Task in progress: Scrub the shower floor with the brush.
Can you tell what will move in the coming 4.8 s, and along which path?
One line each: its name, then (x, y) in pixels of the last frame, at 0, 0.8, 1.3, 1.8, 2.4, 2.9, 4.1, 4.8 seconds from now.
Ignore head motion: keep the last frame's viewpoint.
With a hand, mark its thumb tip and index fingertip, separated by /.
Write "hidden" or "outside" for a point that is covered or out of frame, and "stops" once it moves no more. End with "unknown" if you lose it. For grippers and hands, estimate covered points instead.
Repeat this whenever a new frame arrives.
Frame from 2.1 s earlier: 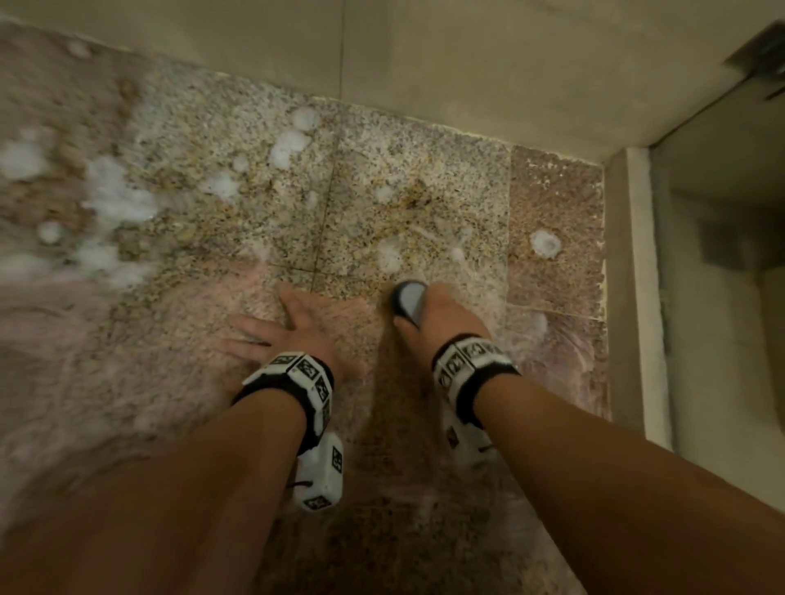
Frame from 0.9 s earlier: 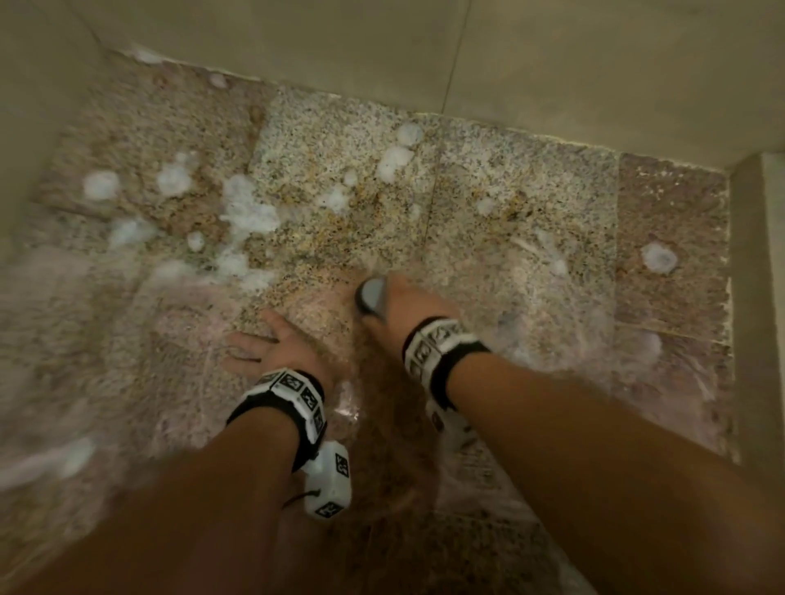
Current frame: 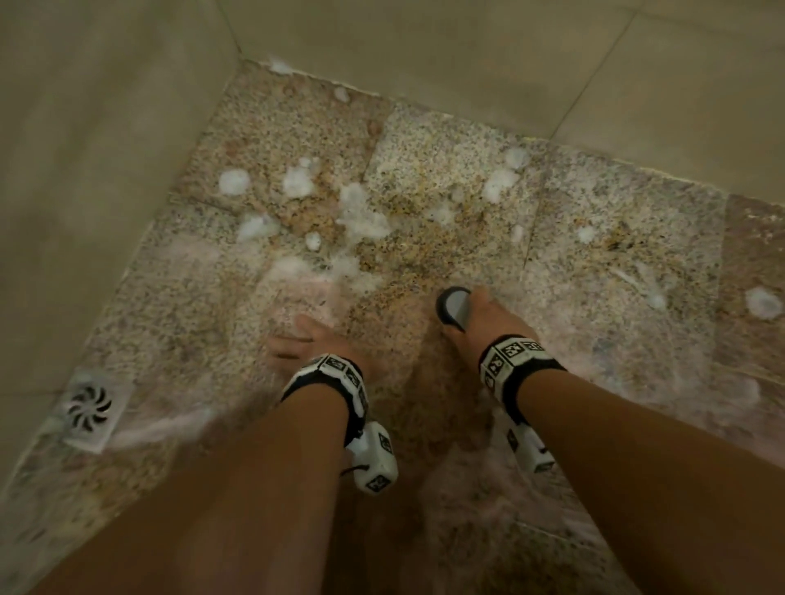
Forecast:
black and gray scrub brush: (456, 308) (424, 259) (414, 257) (412, 271) (320, 331) (300, 297) (254, 299) (253, 276)
left hand: (381, 359)/(292, 318) (379, 353)/(290, 315) (340, 402)/(236, 400) (289, 424)/(198, 432) (295, 384)/(218, 372) (298, 389)/(205, 369) (301, 384)/(201, 364) (303, 380)/(196, 364)
right hand: (447, 326)/(472, 299) (411, 276)/(442, 246) (411, 271)/(432, 234) (411, 298)/(423, 274) (329, 332)/(330, 299) (306, 312)/(316, 273) (264, 309)/(262, 269) (257, 285)/(256, 244)

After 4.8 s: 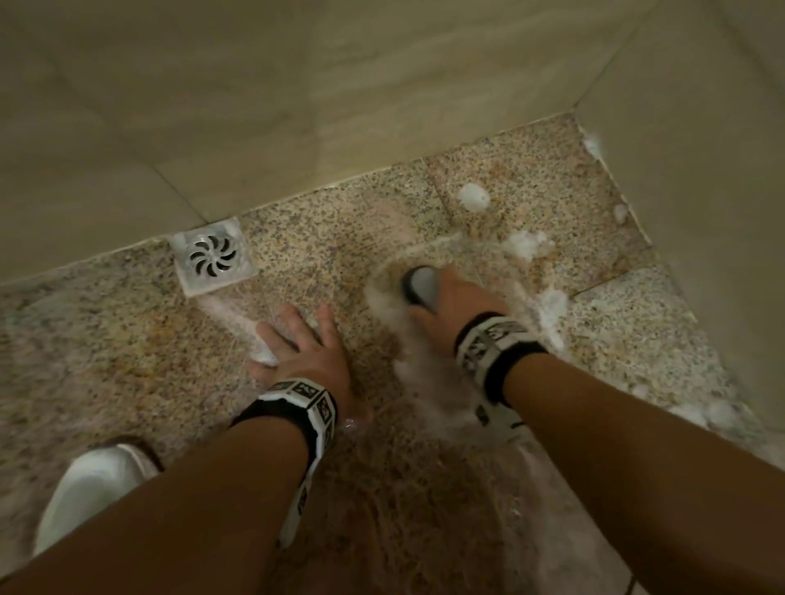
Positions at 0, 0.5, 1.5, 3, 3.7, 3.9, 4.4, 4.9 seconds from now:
black and gray scrub brush: (422, 287) (376, 256) (441, 187) (488, 366) (625, 521) outside outside outside
left hand: (377, 409)/(315, 307) (378, 407)/(315, 306) (343, 335)/(281, 240) (415, 328)/(391, 233) (581, 516)/(599, 413) (587, 569)/(604, 450) outside/(629, 496) outside/(620, 497)
right hand: (420, 300)/(448, 265) (372, 271)/(398, 231) (420, 200)/(467, 179) (484, 389)/(512, 357) (609, 532)/(639, 540) outside outside outside

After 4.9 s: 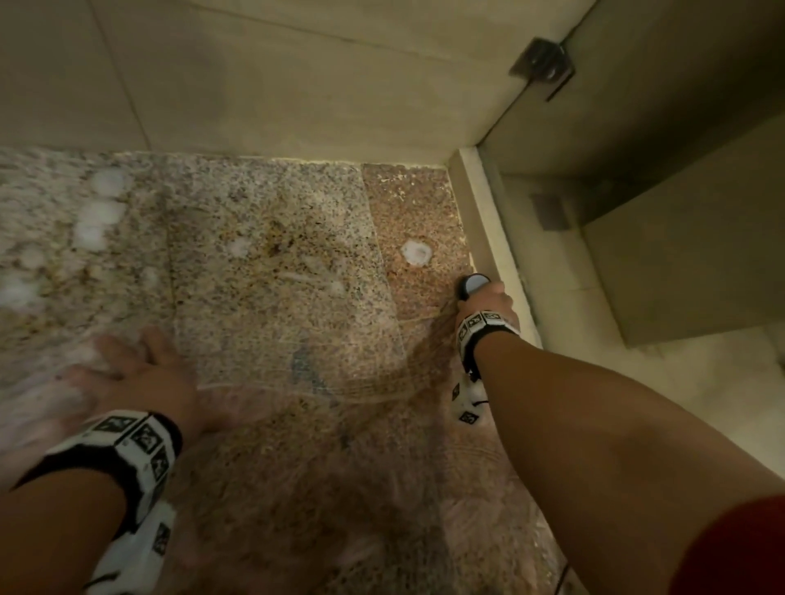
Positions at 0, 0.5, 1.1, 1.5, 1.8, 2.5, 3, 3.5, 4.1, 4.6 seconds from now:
black and gray scrub brush: (473, 288) (413, 297) (443, 263) (450, 289) (466, 273) (441, 258) (448, 259) (418, 277) (388, 270) (449, 251)
left hand: (252, 410)/(147, 329) (255, 410)/(143, 322) (242, 417)/(145, 323) (244, 418)/(159, 321) (245, 407)/(149, 321) (244, 401)/(146, 318) (229, 390)/(135, 326) (221, 368)/(98, 335) (211, 358)/(115, 333) (216, 360)/(123, 339)
right hand: (472, 300)/(494, 294) (404, 308)/(443, 292) (422, 269)/(459, 262) (436, 298)/(470, 284) (455, 286)/(492, 270) (424, 265)/(452, 254) (436, 266)/(464, 254) (407, 287)/(430, 263) (380, 280)/(401, 255) (439, 265)/(458, 247)

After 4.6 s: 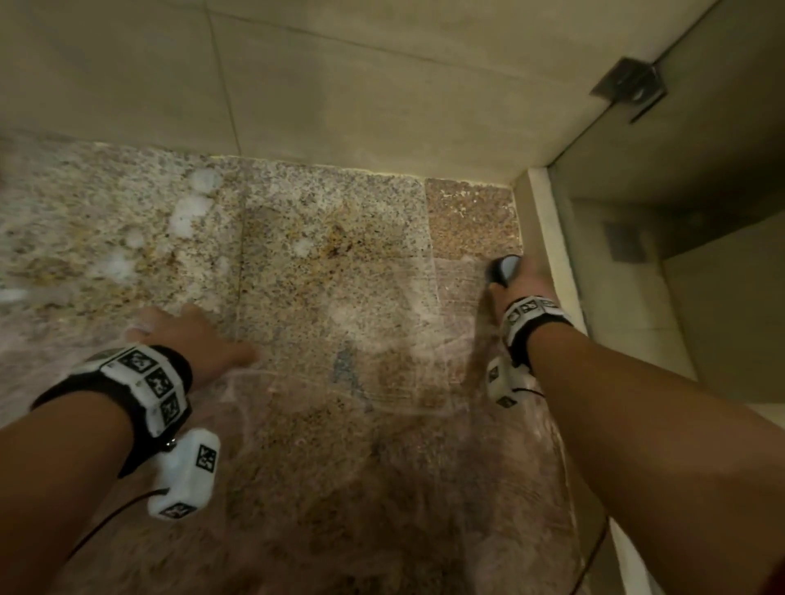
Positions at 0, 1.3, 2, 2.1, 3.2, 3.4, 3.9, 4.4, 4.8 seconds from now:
black and gray scrub brush: (505, 271) (307, 310) (514, 262) (515, 263) (257, 296) (312, 278) (286, 302) (104, 298) (192, 259)
left hand: (267, 348)/(193, 318) (183, 374)/(85, 351) (195, 385)/(83, 331) (185, 391)/(65, 331) (160, 360)/(44, 343) (102, 364)/(7, 333) (101, 360)/(6, 343) (92, 373)/outside (39, 405)/outside
right hand: (493, 285)/(516, 268) (308, 327)/(322, 282) (515, 268)/(533, 238) (517, 271)/(533, 242) (262, 304)/(273, 263) (300, 290)/(324, 264) (270, 315)/(301, 287) (101, 315)/(120, 280) (176, 276)/(203, 242)

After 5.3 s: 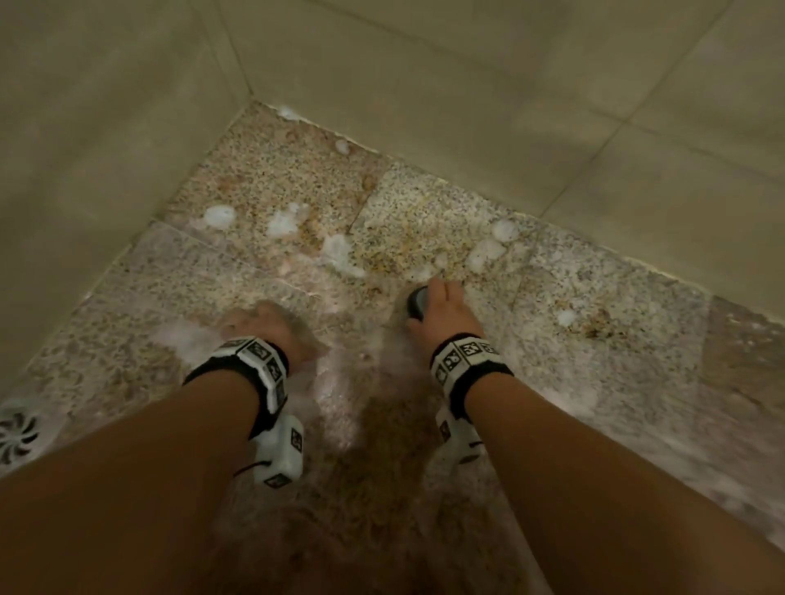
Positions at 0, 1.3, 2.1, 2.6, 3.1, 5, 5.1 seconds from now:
black and gray scrub brush: (421, 303) (303, 257) (260, 302) (337, 237) (330, 202) (188, 254) (208, 238)
left hand: (330, 344)/(266, 311) (267, 326)/(205, 275) (193, 314)/(130, 308) unknown
right hand: (415, 317)/(433, 284) (301, 269)/(312, 243) (271, 308)/(262, 275) (328, 250)/(346, 224) (325, 214)/(340, 190) (191, 266)/(191, 239) (211, 245)/(215, 227)

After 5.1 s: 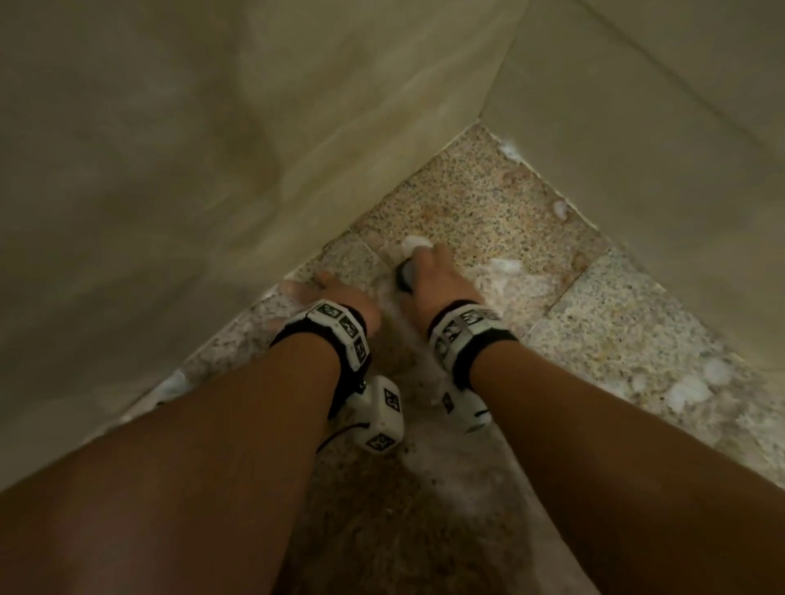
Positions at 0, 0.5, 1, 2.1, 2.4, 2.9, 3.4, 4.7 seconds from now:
black and gray scrub brush: (408, 276) (387, 277) (387, 263) (410, 195) (374, 222) (416, 210) (480, 223) (722, 424)
left hand: (365, 301)/(323, 270) (355, 300)/(340, 293) (349, 308)/(339, 322) (350, 303)/(338, 278) (360, 301)/(347, 284) (363, 304)/(347, 287) (378, 288)/(324, 258) (519, 340)/(440, 333)
right hand: (412, 287)/(418, 265) (393, 286)/(396, 254) (391, 276)/(395, 242) (402, 217)/(412, 177) (376, 243)/(375, 196) (411, 223)/(425, 190) (473, 238)/(497, 213) (695, 419)/(728, 422)

